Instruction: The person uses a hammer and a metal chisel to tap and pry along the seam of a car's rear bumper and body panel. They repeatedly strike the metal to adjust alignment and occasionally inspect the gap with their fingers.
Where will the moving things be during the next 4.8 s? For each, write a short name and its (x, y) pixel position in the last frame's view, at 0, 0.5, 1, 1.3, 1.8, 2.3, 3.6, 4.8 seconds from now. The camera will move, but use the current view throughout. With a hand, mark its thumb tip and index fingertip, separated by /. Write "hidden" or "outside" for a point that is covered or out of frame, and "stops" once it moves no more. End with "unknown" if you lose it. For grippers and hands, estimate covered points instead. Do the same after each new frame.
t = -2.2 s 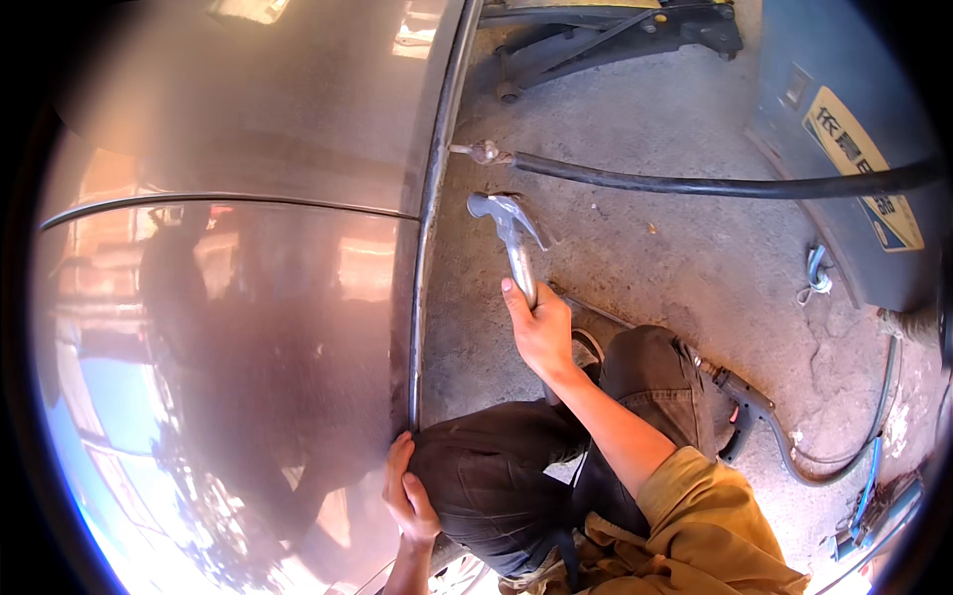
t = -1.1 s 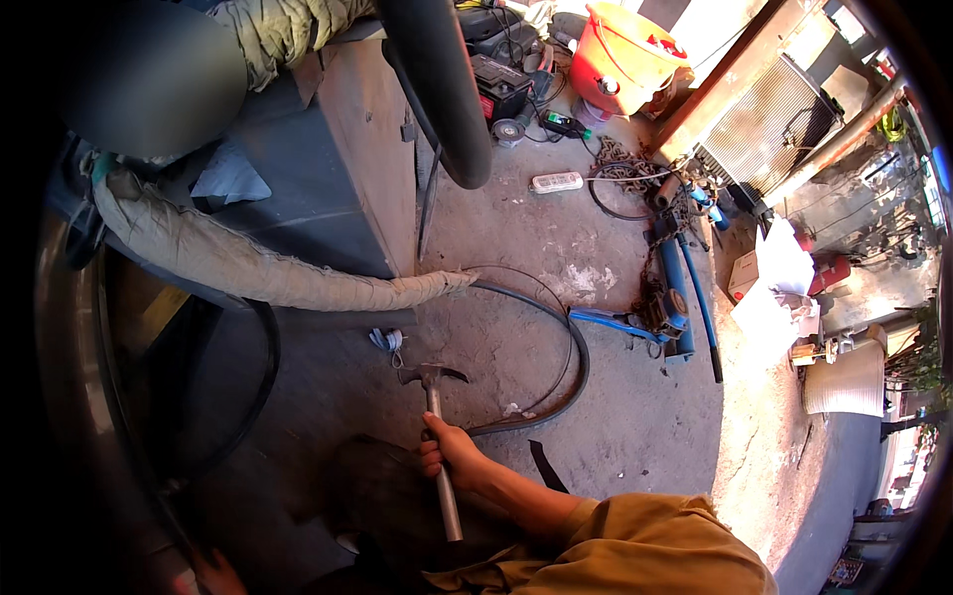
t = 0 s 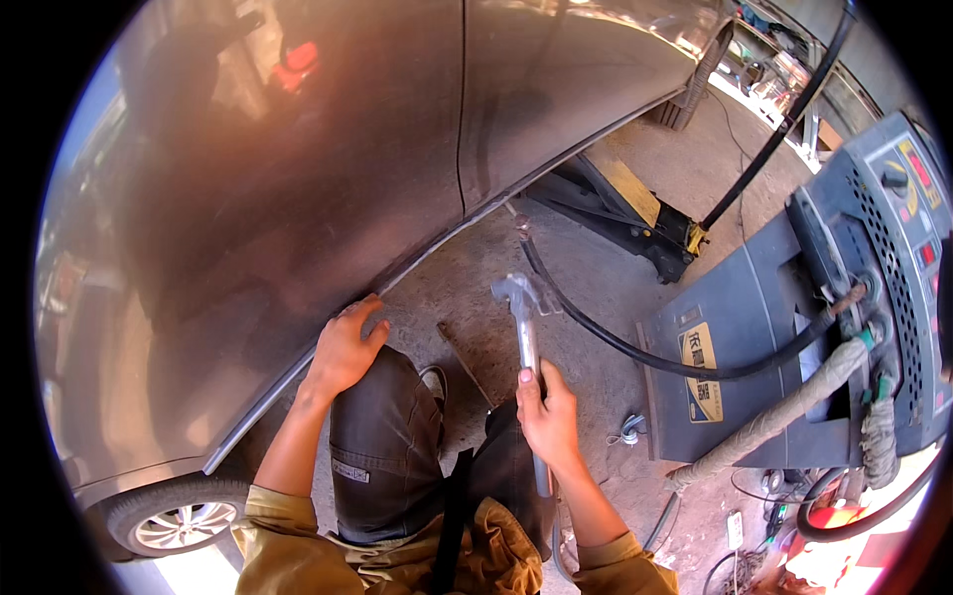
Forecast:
steel claw hammer: (527, 345) (485, 290) (494, 281) (500, 286) (500, 396) (517, 437) (502, 320) (451, 274)
left hand: (385, 324)/(378, 301) (359, 339)/(360, 331) (353, 338)/(358, 331) (356, 339)/(359, 331) (445, 299)/(444, 267) (429, 287)/(422, 267) (329, 362)/(338, 345) (307, 406)/(315, 399)
right hand: (524, 372)/(524, 376) (485, 312)/(493, 313) (490, 309)/(501, 306) (498, 312)/(503, 315) (491, 412)/(490, 415) (506, 447)/(495, 448) (471, 352)/(475, 337) (426, 290)/(428, 297)

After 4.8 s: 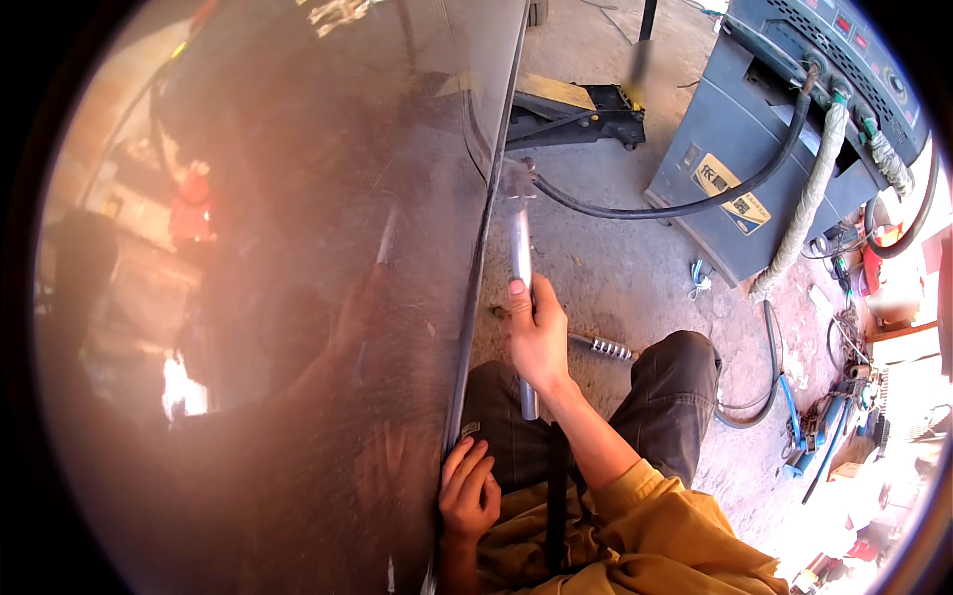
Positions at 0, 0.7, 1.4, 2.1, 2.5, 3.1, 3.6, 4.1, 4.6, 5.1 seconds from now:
steel claw hammer: (520, 253) (539, 276) (579, 348) (824, 557) (848, 564) (926, 361) (928, 187) (857, 99) (843, 111) (854, 115)
left hand: (485, 472)/(488, 459) (480, 468)/(484, 456) (479, 469)/(476, 456) (611, 557)/(588, 551) (868, 451)/(868, 453) (930, 297)/(925, 294) unknown
right hand: (514, 282)/(510, 290) (534, 299)/(533, 308) (585, 371)/(573, 378) (822, 561)/(809, 568) (851, 553)/(857, 556) (923, 361)/(928, 361) (930, 190)/(930, 194) (860, 101)/(863, 108) (850, 109)/(856, 122) (857, 108)/(862, 114)

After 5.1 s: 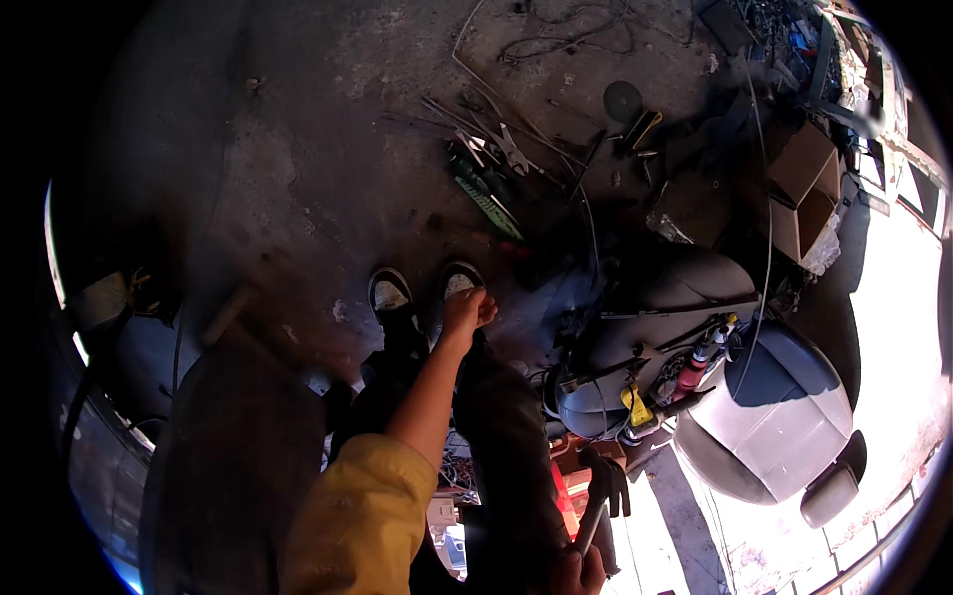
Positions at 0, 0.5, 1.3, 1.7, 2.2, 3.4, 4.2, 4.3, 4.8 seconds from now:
steel claw hammer: (593, 516) (599, 520) hidden outside outside outside (167, 511) (161, 504) (148, 486)
flat chisel with red and black handle: hidden (465, 252) outside outside outside (257, 580) (155, 466) stops
left hand: (483, 288)/(487, 291) (485, 247)/(485, 252) outside outside outside (269, 592)/(267, 582) (164, 479)/(165, 469) (160, 475)/(161, 465) (154, 469)/(161, 463)
right hand: (570, 554)/(563, 557) (578, 554)/(572, 551) outside outside outside outside (176, 518)/(183, 523) (169, 510)/(176, 515) (155, 493)/(160, 491)

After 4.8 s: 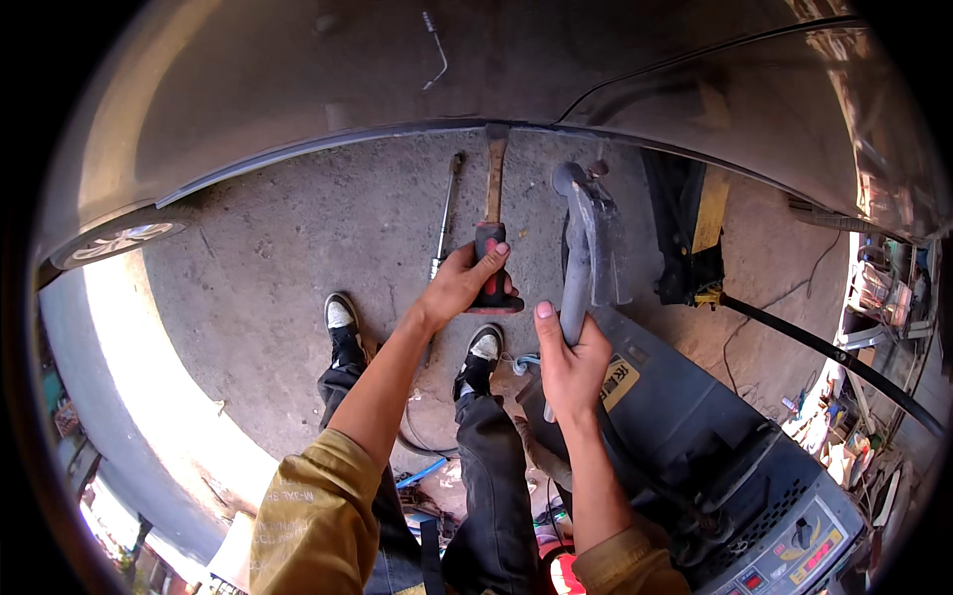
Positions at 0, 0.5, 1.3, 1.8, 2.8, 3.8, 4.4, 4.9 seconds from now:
steel claw hammer: (576, 283) (544, 219) (590, 255) (570, 232) (605, 263) (584, 233) (606, 237) (792, 299)
flat chisel with red and black handle: (493, 220) (502, 220) (515, 241) (515, 215) (533, 241) (535, 228) (541, 216) (537, 216)
left hand: (506, 246)/(504, 264) (516, 243)/(512, 270) (525, 274)/(512, 292) (530, 245)/(521, 263) (546, 267)/(538, 286) (549, 250)/(541, 276) stops
right hand: (544, 304)/(543, 321) (527, 238)/(539, 261) (559, 290)/(562, 304) (548, 262)/(556, 279) (574, 292)/(575, 308) (565, 263)/(575, 278) (577, 268)/(571, 280) (727, 242)/(712, 279)

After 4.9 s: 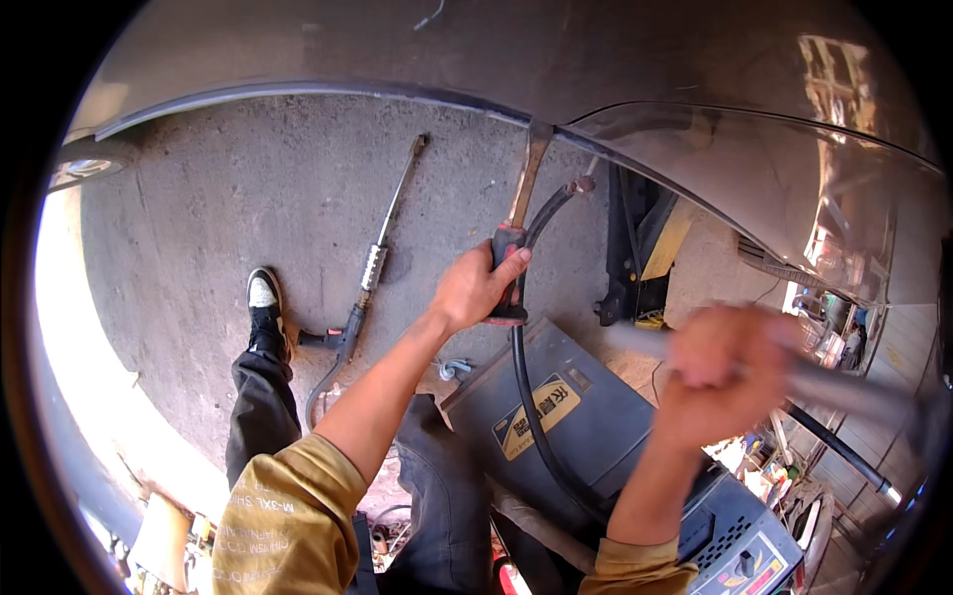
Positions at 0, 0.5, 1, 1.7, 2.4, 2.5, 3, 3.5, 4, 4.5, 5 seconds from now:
steel claw hammer: (812, 384) (610, 268) (583, 264) (671, 381) (492, 362) (484, 360) (521, 290) (511, 259) (523, 260) (476, 261) (449, 262)
flat chisel with red and black handle: (514, 223) (491, 255) (513, 224) (513, 222) (401, 284) (401, 285) (471, 288) (467, 260) (477, 264) (446, 257) (415, 274)
left hand: (526, 258)/(507, 283) (499, 284)/(476, 296) (522, 254)/(498, 271) (521, 250)/(499, 269) (403, 321)/(389, 328) (398, 322)/(391, 324) (458, 273)/(450, 229) (543, 70)/(545, 70) (470, 207)/(460, 173) (486, 278)/(499, 224) (503, 323)/(537, 293)
right hand: (763, 316)/(736, 348) (565, 288)/(562, 307) (542, 285)/(535, 301) (615, 299)/(593, 305) (435, 350)/(434, 369) (432, 343)/(423, 359) (475, 283)/(475, 276) (463, 258)/(462, 249) (473, 262)/(474, 251) (439, 264)/(440, 254) (418, 279)/(421, 257)

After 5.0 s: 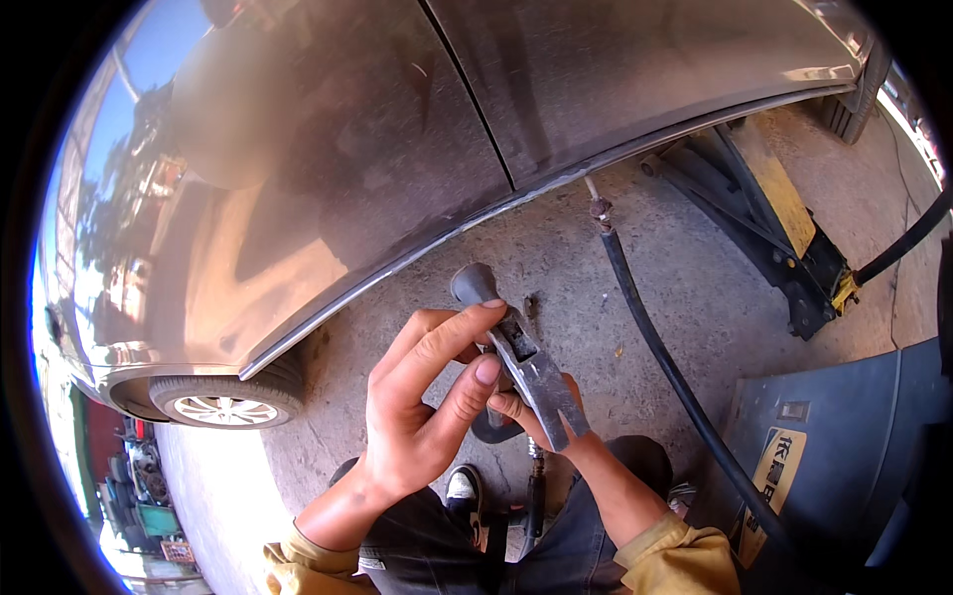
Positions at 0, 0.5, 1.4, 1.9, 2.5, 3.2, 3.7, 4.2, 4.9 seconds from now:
steel claw hammer: (529, 372) (559, 346) (624, 362) (655, 360) (636, 414) (657, 403) (629, 350) (597, 277) (621, 288)
flat chisel with red and black handle: (499, 399) (529, 362) (531, 333) (574, 333) (561, 334) (551, 316) (550, 305) (557, 303) (562, 325)
left hand: (496, 367)/(496, 310) (518, 408)/(513, 350) (546, 374)/(548, 376) (590, 367)/(586, 392) (579, 366)/(571, 372) (564, 343)/(560, 356) (570, 330)/(565, 346) (577, 323)/(575, 341) (578, 331)/(579, 343)
right hand: (505, 403)/(495, 381) (520, 376)/(519, 370) (586, 382)/(587, 376) (609, 429)/(608, 426) (598, 437)/(599, 438) (613, 424)/(614, 424) (602, 390)/(616, 379) (592, 312)/(598, 312) (597, 306)/(608, 333)

